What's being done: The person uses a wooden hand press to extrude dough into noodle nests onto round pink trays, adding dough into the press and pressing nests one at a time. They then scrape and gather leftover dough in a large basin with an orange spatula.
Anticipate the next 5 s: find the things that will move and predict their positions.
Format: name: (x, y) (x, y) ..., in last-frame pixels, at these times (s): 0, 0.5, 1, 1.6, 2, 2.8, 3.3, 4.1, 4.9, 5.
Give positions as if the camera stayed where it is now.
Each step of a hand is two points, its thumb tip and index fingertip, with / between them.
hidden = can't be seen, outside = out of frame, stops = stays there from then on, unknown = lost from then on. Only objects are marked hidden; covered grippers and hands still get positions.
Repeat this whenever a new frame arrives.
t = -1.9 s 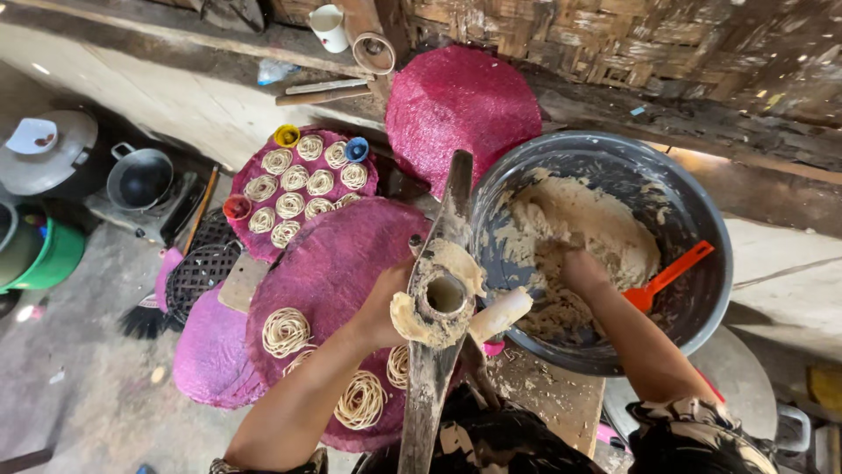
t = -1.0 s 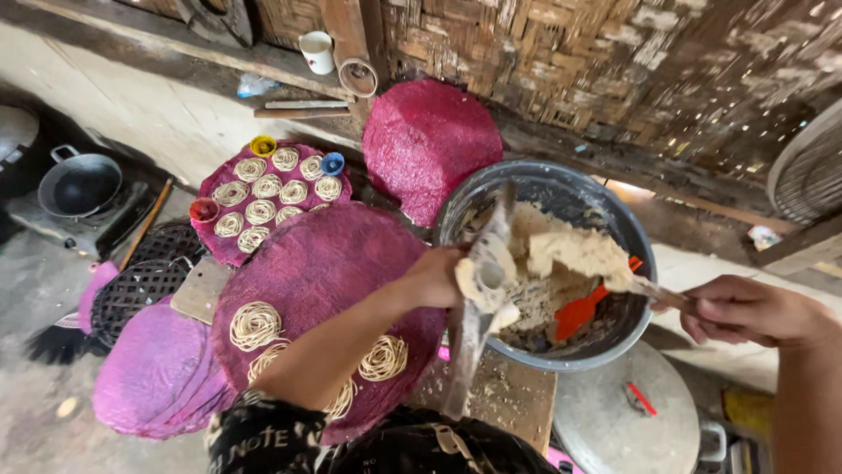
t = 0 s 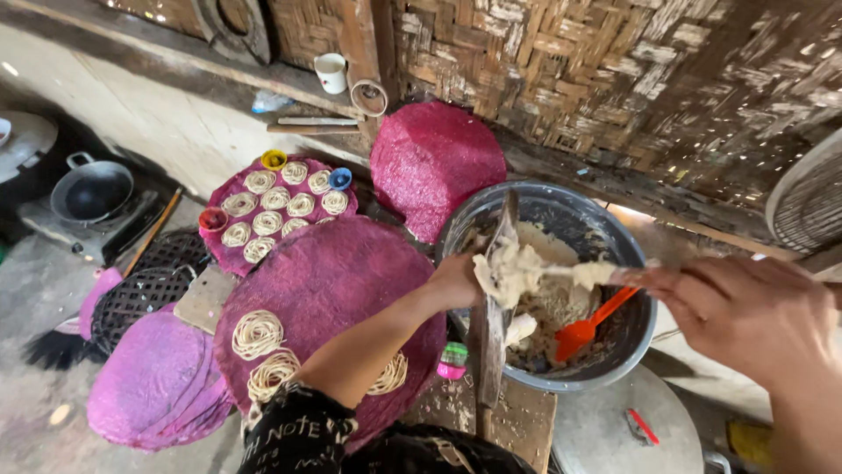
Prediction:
wooden press half with metal barrel: (497, 279) (485, 265) (485, 259) (509, 277) (493, 260) (492, 257) (509, 273) (544, 242) (526, 248) (526, 253)
wooden press half with white plunger: (500, 332) (484, 329) (490, 327) (489, 333) (484, 319) (494, 315) (475, 330) (525, 306) (504, 326) (503, 330)
wooden-handled dough knife: (631, 275) (629, 273) (625, 283) (628, 283) (631, 267) (639, 274) (621, 278) (590, 267) (587, 294) (582, 300)
left hand: (488, 290)/(487, 273) (483, 279)/(486, 267) (487, 271)/(492, 256) (498, 294)/(493, 269) (481, 275)/(483, 264) (488, 268)/(494, 254) (496, 287)/(492, 265) (539, 250)/(534, 237) (520, 255)/(529, 239) (523, 255)/(530, 242)
right hand: (666, 286)/(671, 276) (649, 287)/(661, 271) (636, 296)/(650, 279) (572, 281)/(565, 270) (630, 272)/(650, 268) (641, 280)/(655, 273) (586, 292)/(567, 269) (594, 278)/(609, 275) (590, 309)/(594, 302) (589, 316)/(591, 306)

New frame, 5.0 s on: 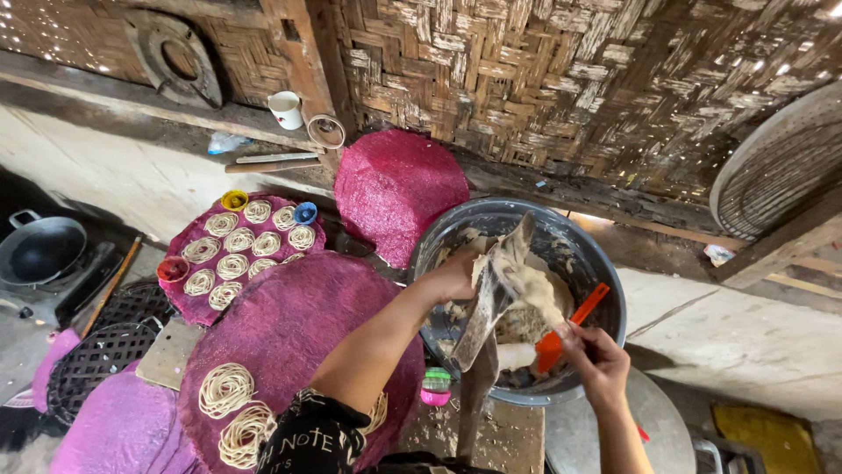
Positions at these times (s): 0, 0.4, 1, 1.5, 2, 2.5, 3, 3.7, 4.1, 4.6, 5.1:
wooden press half with metal barrel: (497, 279) (528, 293) (524, 282) (509, 283) (386, 220) (274, 240) (310, 321) (321, 334) (298, 431) (331, 360) (307, 376)
wooden press half with white plunger: (483, 365) (477, 357) (483, 360) (480, 365) (438, 321) (394, 348) (434, 278) (345, 318) (352, 347) (369, 332) (351, 357)
wooden-handled dough knife: (560, 324) (614, 307) (651, 336) (586, 323) (580, 337) (546, 377) stops
left hand: (494, 282)/(501, 267) (518, 305)/(504, 290) (510, 307)/(514, 286) (512, 293)/(516, 283) (399, 252)/(415, 231) (310, 290)/(322, 255) (330, 333)/(327, 307) (337, 361)/(332, 325) (175, 382)/(149, 236) (161, 278)/(193, 278) (115, 296)/(151, 309)
right hand: (570, 340)/(571, 328) (634, 328)/(629, 321) (678, 364)/(670, 347) (595, 341)/(597, 332) (601, 359)/(608, 349) (470, 360)/(380, 360) (428, 341)/(447, 244) (392, 423)/(361, 320) (470, 401)/(380, 395) (449, 363)/(438, 347) (469, 404)/(442, 369)

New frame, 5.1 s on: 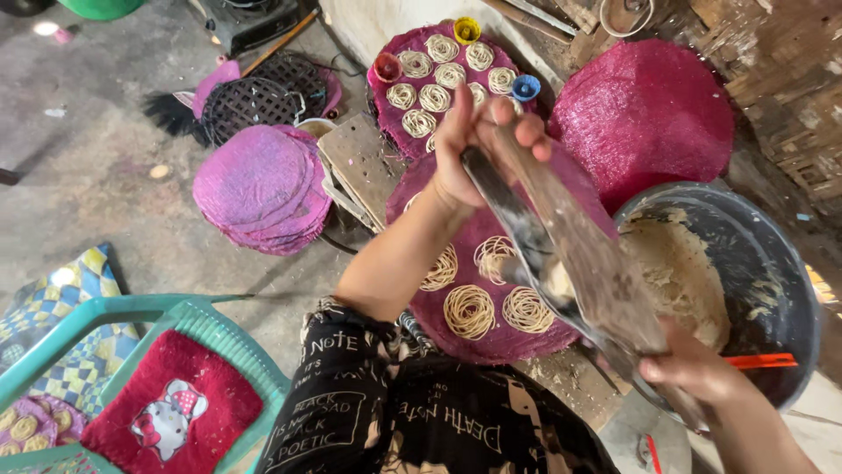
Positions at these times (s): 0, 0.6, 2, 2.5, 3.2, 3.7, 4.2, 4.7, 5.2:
wooden press half with metal barrel: (539, 257) (526, 265) (436, 230) (456, 241) (485, 243) (450, 230) (557, 236) (560, 264) (548, 254)
wooden press half with white plunger: (595, 270) (574, 279) (409, 170) (428, 180) (463, 181) (421, 184) (612, 238) (620, 248) (595, 255)
loosely coiled noodle nest: (495, 258) (495, 258) (485, 265) (476, 274) (534, 254) (615, 275) hidden hidden hidden
left hand: (457, 88)/(497, 122) (454, 118)/(488, 155) (454, 190)/(463, 149) (455, 172)/(465, 141) (481, 177)/(499, 160) (430, 189)/(461, 185) (552, 264)/(559, 225) (504, 63)/(583, 55) (461, 86)/(531, 74)
right hand: (649, 370)/(609, 320) (612, 369)/(581, 336) (483, 269)/(493, 250) (491, 287)/(485, 283) (518, 266)/(529, 232) (613, 280)/(635, 252) (643, 355)/(589, 310) (677, 318)/(592, 307) (640, 318)/(611, 332)

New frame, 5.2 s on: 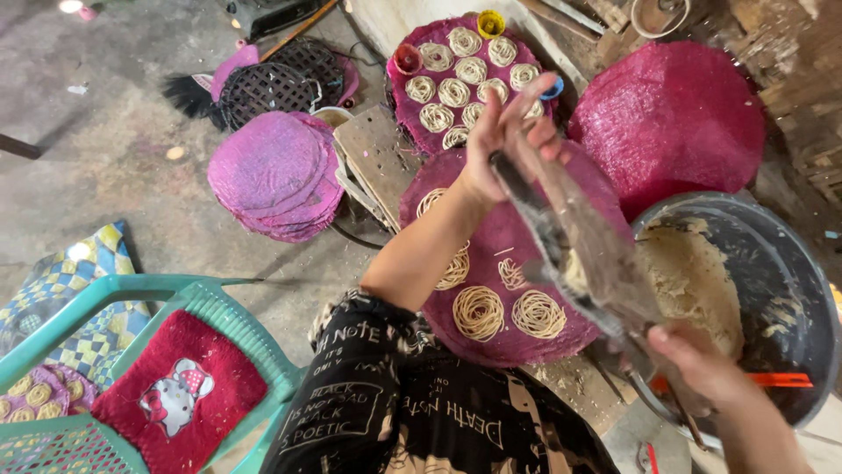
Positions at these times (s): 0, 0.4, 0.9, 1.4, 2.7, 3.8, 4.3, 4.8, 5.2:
wooden press half with metal barrel: (559, 257) (555, 261) (540, 274) (565, 230) (490, 188) (484, 135) (483, 129) (476, 131) (497, 170)
wooden press half with white plunger: (608, 261) (611, 275) (585, 282) (617, 237) (534, 196) (520, 134) (524, 130) (511, 123) (528, 163)
left hand: (480, 81)/(553, 72) (473, 85)/(556, 74) (476, 108)/(544, 110) (490, 22)/(567, 20) (391, 7)/outside outside outside outside (415, 6)/(459, 11)
right hand: (650, 327)/(618, 339) (653, 355)/(635, 353) (620, 357)/(603, 355) (675, 304)/(625, 308) (583, 255)/(572, 262) (566, 169)/(553, 196) (579, 176)/(569, 193) (561, 177)/(558, 192) (576, 209)/(569, 227)

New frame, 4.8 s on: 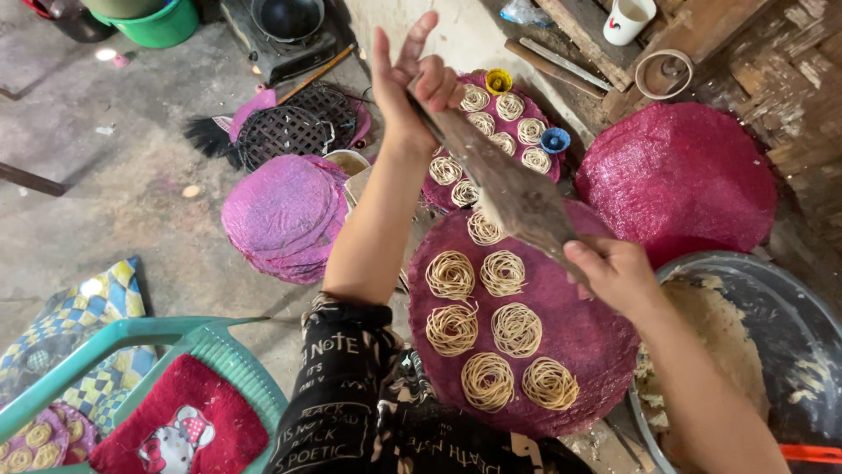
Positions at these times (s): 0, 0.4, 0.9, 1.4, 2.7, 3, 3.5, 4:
wooden press half with metal barrel: (484, 204) (505, 239) (535, 206) (410, 200) (381, 408) (384, 258) (393, 410) (296, 457)
wooden press half with white plunger: (518, 198) (536, 233) (570, 207) (446, 223) (343, 314) (417, 309) (358, 359) (243, 417)
small clump of dough strands: hidden (479, 190) (479, 190) (479, 190) (690, 299) hidden hidden hidden
left hand: (375, 34)/(432, 21) (425, 86)/(467, 94) (450, 94)/(513, 99) (463, 230)/(445, 171) (375, 315)/(368, 252) (452, 306)/(439, 250) (386, 356)/(381, 295) (267, 401)/(264, 345)
right hand: (570, 248)/(567, 259) (586, 277)/(579, 293) (612, 257)/(597, 273) (494, 244)/(493, 217) (696, 297)/(700, 280) (682, 387)/(699, 382) (536, 267)/(541, 248) (480, 211)/(490, 201)

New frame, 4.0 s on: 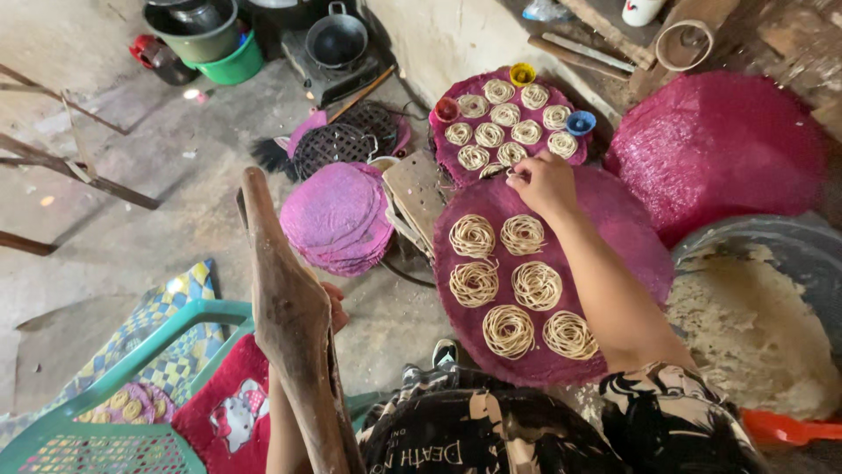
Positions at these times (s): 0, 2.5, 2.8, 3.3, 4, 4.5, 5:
wooden press half with metal barrel: (334, 362) (754, 269) (698, 266) (670, 304) (686, 298) (778, 363) (734, 313)
wooden press half with white plunger: (292, 323) outside (790, 375) (741, 385) (678, 366) (686, 392) (683, 372)
wooden-handled dough knife: (758, 464) (758, 464) (736, 443) (781, 384) outside outside outside
left hand: (311, 307)/(309, 270) (819, 327)/outside (739, 317)/(763, 272) (691, 354)/(724, 305) (679, 326)/(685, 300) (745, 378)/(752, 347) (724, 331)/(734, 298)
right hand: (508, 179)/(517, 169) (762, 421)/(771, 406) (718, 445)/(721, 435) (764, 392)/(760, 375) outside outside outside

